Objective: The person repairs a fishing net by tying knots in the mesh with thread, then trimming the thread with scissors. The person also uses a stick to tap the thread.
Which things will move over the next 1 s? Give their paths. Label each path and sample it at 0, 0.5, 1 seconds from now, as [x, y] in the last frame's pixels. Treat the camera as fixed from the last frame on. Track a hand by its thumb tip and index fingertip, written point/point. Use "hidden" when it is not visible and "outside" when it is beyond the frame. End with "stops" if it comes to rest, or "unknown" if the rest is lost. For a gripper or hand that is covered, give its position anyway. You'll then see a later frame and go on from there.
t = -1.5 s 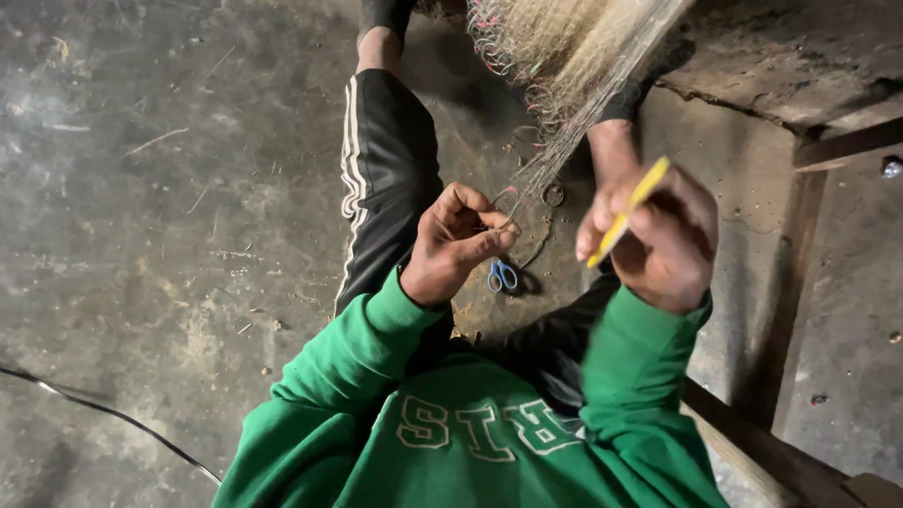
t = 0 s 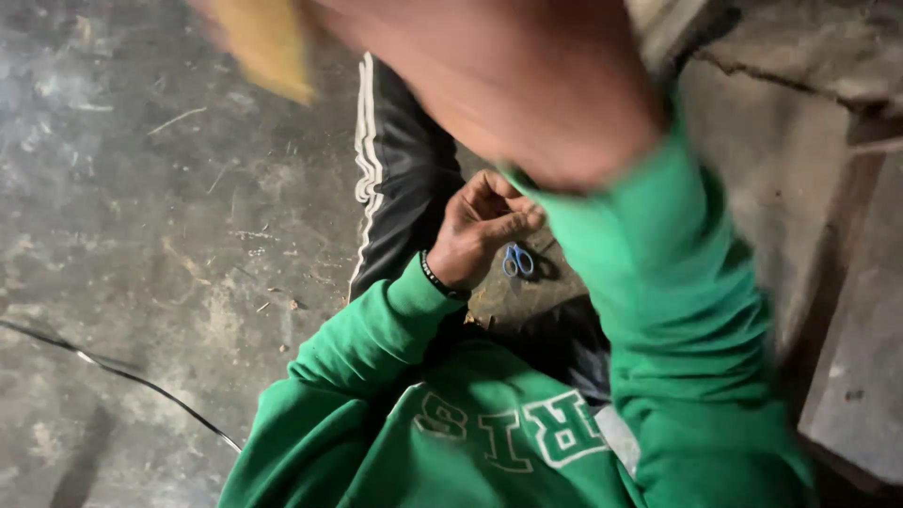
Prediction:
yellow netting needle: [265, 45] [612, 112] [646, 247]
fishing net with metal rings: hidden [597, 36] [597, 57]
right hand: [439, 15]/outside [601, 112]/[593, 91] [656, 252]/[651, 244]

